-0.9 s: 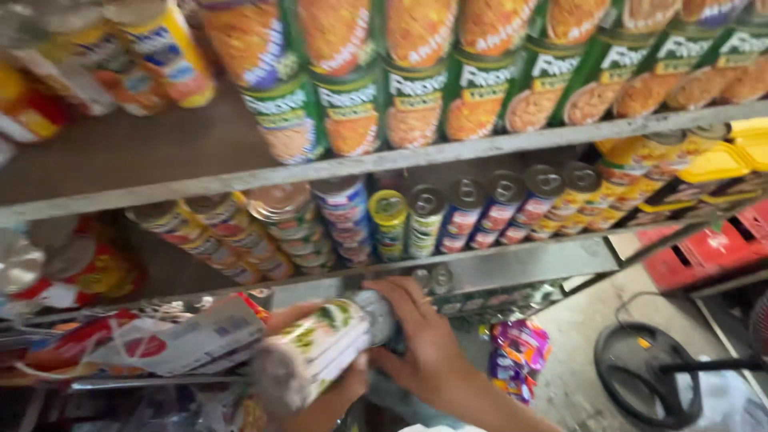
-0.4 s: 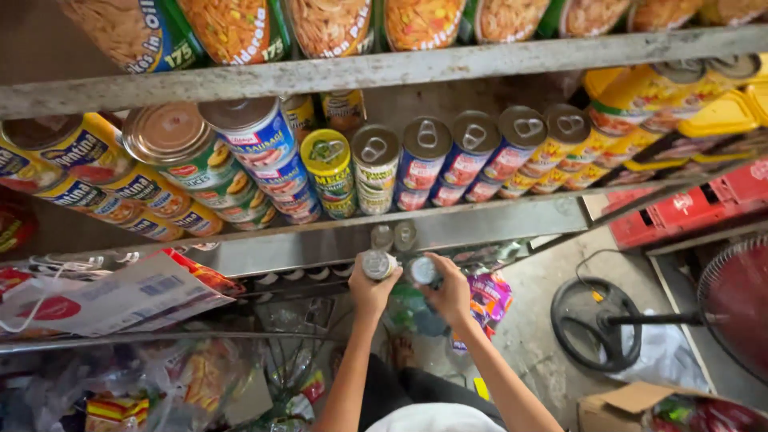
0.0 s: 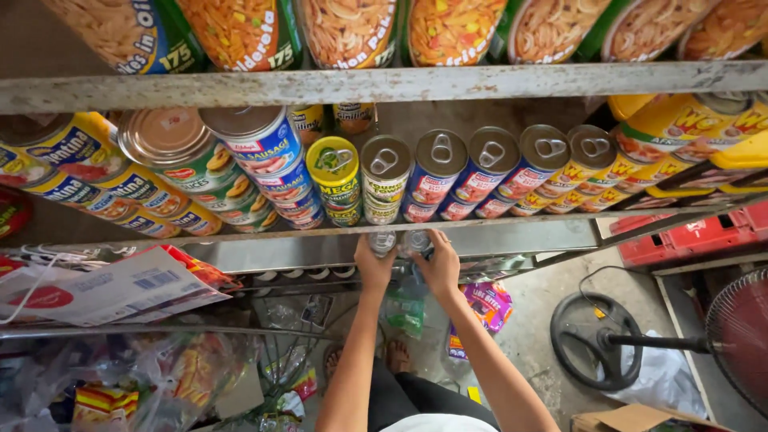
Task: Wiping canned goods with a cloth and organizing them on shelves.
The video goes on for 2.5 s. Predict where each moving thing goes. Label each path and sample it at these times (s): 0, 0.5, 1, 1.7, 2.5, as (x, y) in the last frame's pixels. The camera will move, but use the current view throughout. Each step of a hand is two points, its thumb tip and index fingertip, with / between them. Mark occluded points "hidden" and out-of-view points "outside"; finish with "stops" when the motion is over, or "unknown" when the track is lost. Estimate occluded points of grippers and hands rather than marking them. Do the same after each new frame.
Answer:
blue-gray cloth: (415, 262) (416, 266) (427, 275) (427, 308) (470, 366)
small can with white and green label: (382, 244) (386, 244) (414, 248) stops
small can with white label: (385, 250) (383, 249) (381, 247) (420, 331) (444, 370)
left hand: (397, 245)/(376, 228) (398, 247)/(381, 228) (398, 248)/(379, 231) (436, 342)/(426, 311) (463, 366)/(454, 320)
right hand: (411, 253)/(428, 228) (412, 247)/(425, 230) (432, 254)/(447, 251) (424, 300)/(432, 297) (472, 344)/(443, 303)

